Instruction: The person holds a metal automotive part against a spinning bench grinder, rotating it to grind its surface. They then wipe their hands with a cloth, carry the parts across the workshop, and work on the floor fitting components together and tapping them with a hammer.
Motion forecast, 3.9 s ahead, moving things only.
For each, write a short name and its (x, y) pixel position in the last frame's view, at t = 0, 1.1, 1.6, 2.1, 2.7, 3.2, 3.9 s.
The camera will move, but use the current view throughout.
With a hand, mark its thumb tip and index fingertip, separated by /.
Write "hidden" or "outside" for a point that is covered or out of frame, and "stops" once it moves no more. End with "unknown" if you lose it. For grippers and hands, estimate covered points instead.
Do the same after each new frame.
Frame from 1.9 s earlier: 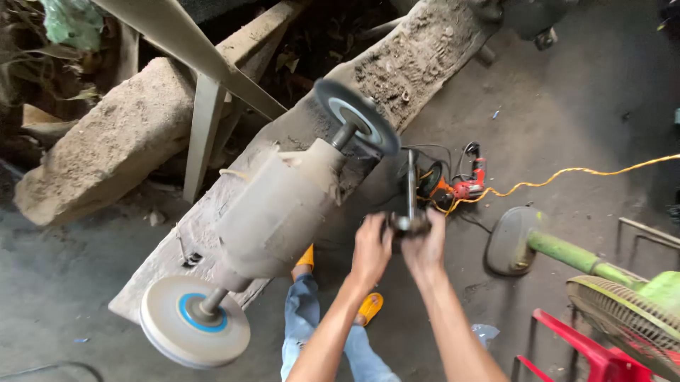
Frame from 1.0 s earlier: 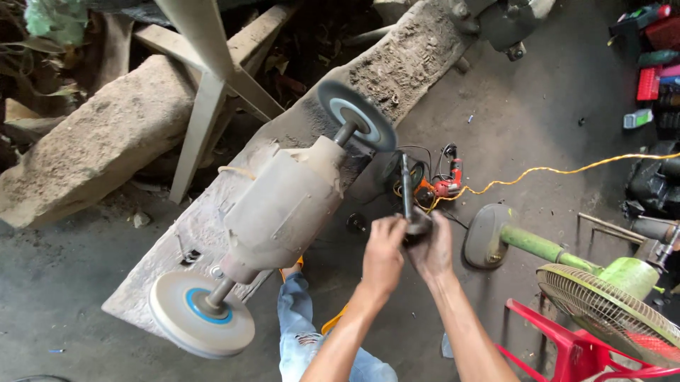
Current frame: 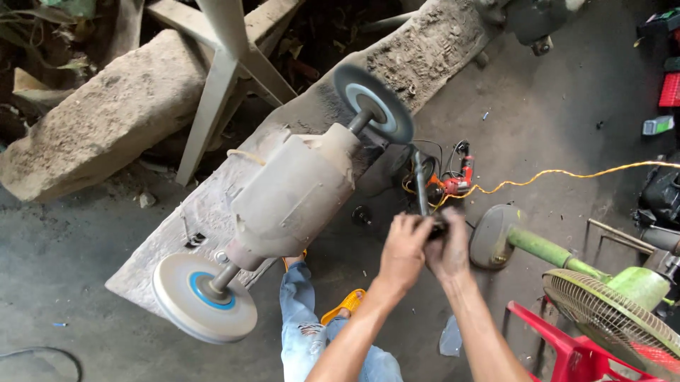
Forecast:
metal crankshaft half (disc with shaft): (429, 221) (418, 172) (422, 216) (410, 155) (428, 214) (418, 203) (409, 160)
left hand: (421, 231)/(436, 217) (400, 186)/(397, 177) (396, 223)/(409, 211) (394, 167)/(392, 158) (406, 223)/(417, 203) (398, 214)/(407, 199) (389, 171)/(388, 163)
right hand: (453, 210)/(444, 211) (435, 149)/(423, 152) (444, 207)/(430, 205) (421, 135)/(414, 140) (447, 201)/(435, 208) (435, 187)/(427, 192) (420, 139)/(415, 149)

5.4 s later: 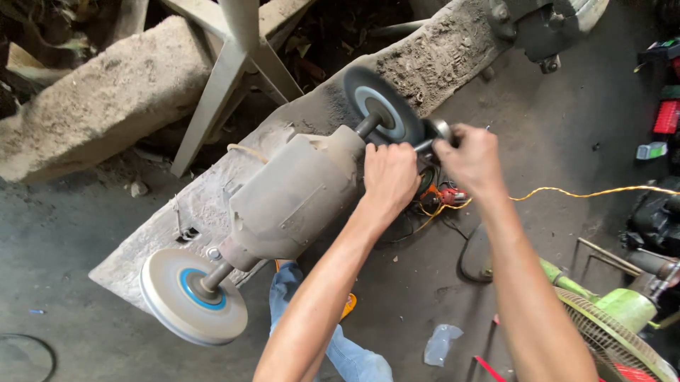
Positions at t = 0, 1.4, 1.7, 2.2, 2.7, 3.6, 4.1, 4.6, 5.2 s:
metal crankshaft half (disc with shaft): (437, 135) (437, 137) (430, 200) (406, 230) (396, 171) (434, 178) (401, 171) (433, 188) (412, 168)
left hand: (407, 166)/(404, 160) (414, 159)/(405, 162) (413, 204)/(404, 211) (394, 236)/(387, 227) (379, 173)/(370, 188) (413, 185)/(415, 179) (387, 188)/(380, 178) (403, 195)/(415, 195) (394, 174)/(402, 174)
right hand: (439, 145)/(442, 146) (440, 155)/(443, 149) (432, 207)/(434, 199) (425, 236)/(429, 246) (386, 168)/(396, 175) (425, 184)/(426, 198) (391, 192)/(404, 192) (421, 203)/(431, 184) (393, 182)/(413, 163)

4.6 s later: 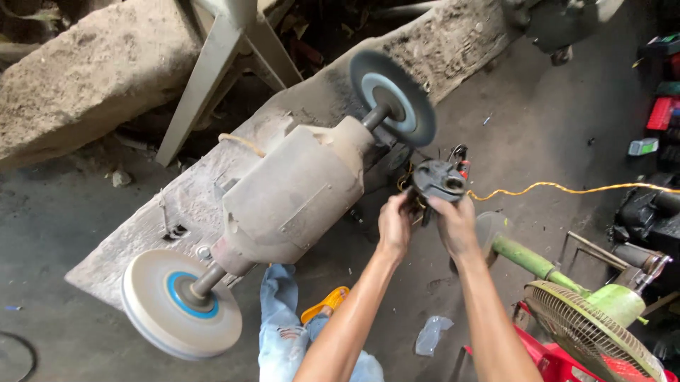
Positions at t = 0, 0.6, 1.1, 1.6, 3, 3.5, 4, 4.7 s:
metal crankshaft half (disc with shaft): (438, 183) (413, 161) (421, 180) (422, 156) (405, 158) (435, 150) (447, 181) (398, 256)
left hand: (405, 189)/(418, 190) (394, 166)/(403, 166) (396, 181)/(402, 182) (401, 156)/(407, 157) (413, 178)/(402, 165) (432, 170)/(428, 154) (456, 211)/(440, 192) (348, 228)/(345, 210)
right hand: (425, 199)/(436, 179) (394, 175)/(417, 155) (439, 201)/(439, 195) (409, 161)/(417, 148) (410, 161)/(411, 145) (423, 159)/(439, 147) (446, 190)/(455, 176) (384, 255)/(381, 261)

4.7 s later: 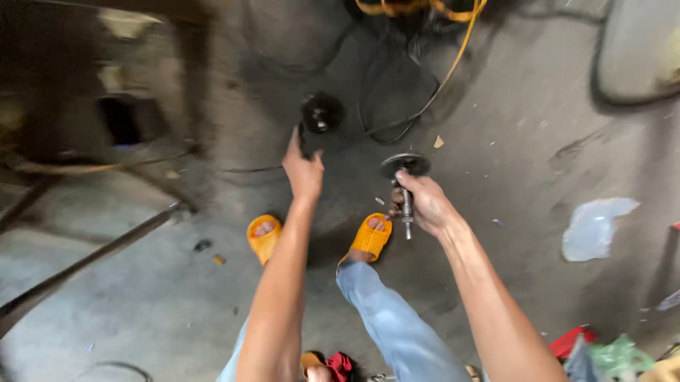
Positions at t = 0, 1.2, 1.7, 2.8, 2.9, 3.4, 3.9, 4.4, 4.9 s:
metal crankshaft half (disc with shaft): (406, 173) (330, 123) stops
metal crankshaft half (disc with shaft): (321, 112) (362, 348) outside hidden hidden hidden hidden hidden hidden
left hand: (322, 152)/(298, 125) (354, 305)/(343, 311) (239, 353)/(249, 341) unknown
right hand: (398, 174)/(397, 187) (428, 342)/(413, 313) (314, 352)/(327, 302) unknown

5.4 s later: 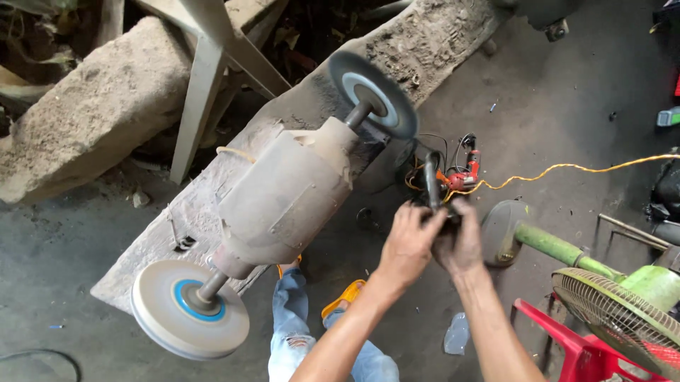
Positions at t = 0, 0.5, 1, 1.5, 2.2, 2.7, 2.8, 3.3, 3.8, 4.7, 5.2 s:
metal crankshaft half (disc with shaft): (439, 211) (430, 173) (427, 184) (429, 203) (427, 225) (467, 309) (472, 302) (428, 125) (429, 122) (431, 107) (423, 200)
left hand: (429, 224)/(447, 209) (406, 179)/(403, 164) (406, 194)/(398, 177) (406, 207)/(421, 195) (409, 240)/(411, 228) (448, 324)/(442, 323) (452, 314)/(448, 322) (397, 152)/(395, 153) (408, 147)/(396, 147) (410, 135)/(406, 146) (398, 181)/(403, 207)
right hand: (462, 204)/(446, 201) (445, 149)/(430, 149) (444, 158)/(426, 164) (453, 180)/(435, 184) (442, 207)/(427, 206) (472, 343)/(466, 302) (467, 319)/(470, 297) (435, 139)/(446, 139) (443, 129)/(443, 128) (433, 144)/(440, 106) (428, 203)/(438, 191)

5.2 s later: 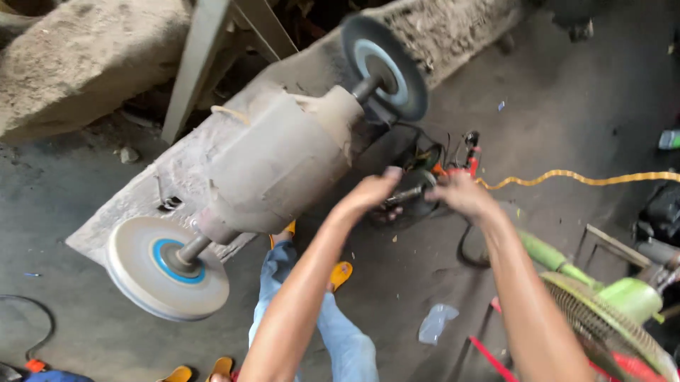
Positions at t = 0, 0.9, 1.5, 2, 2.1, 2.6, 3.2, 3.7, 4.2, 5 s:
metal crankshaft half (disc with shaft): (418, 193) (396, 143) (394, 141) (414, 145) (395, 141) (411, 148) (435, 177) (399, 142) (429, 153) (421, 139)
left hand: (395, 171)/(396, 198) (386, 138)/(384, 159) (382, 152)/(375, 158) (398, 149)/(401, 150) (384, 145)/(384, 168) (398, 153)/(392, 149) (402, 175)/(409, 176) (385, 154)/(391, 154) (408, 167)/(413, 168) (399, 136)/(403, 140)
right hand: (422, 196)/(433, 186) (388, 144)/(391, 149) (382, 143)/(389, 151) (406, 144)/(412, 149) (383, 148)/(389, 153) (402, 147)/(408, 150) (431, 198)/(437, 175) (389, 151)/(409, 129) (419, 169)/(431, 145) (406, 145)/(414, 134)

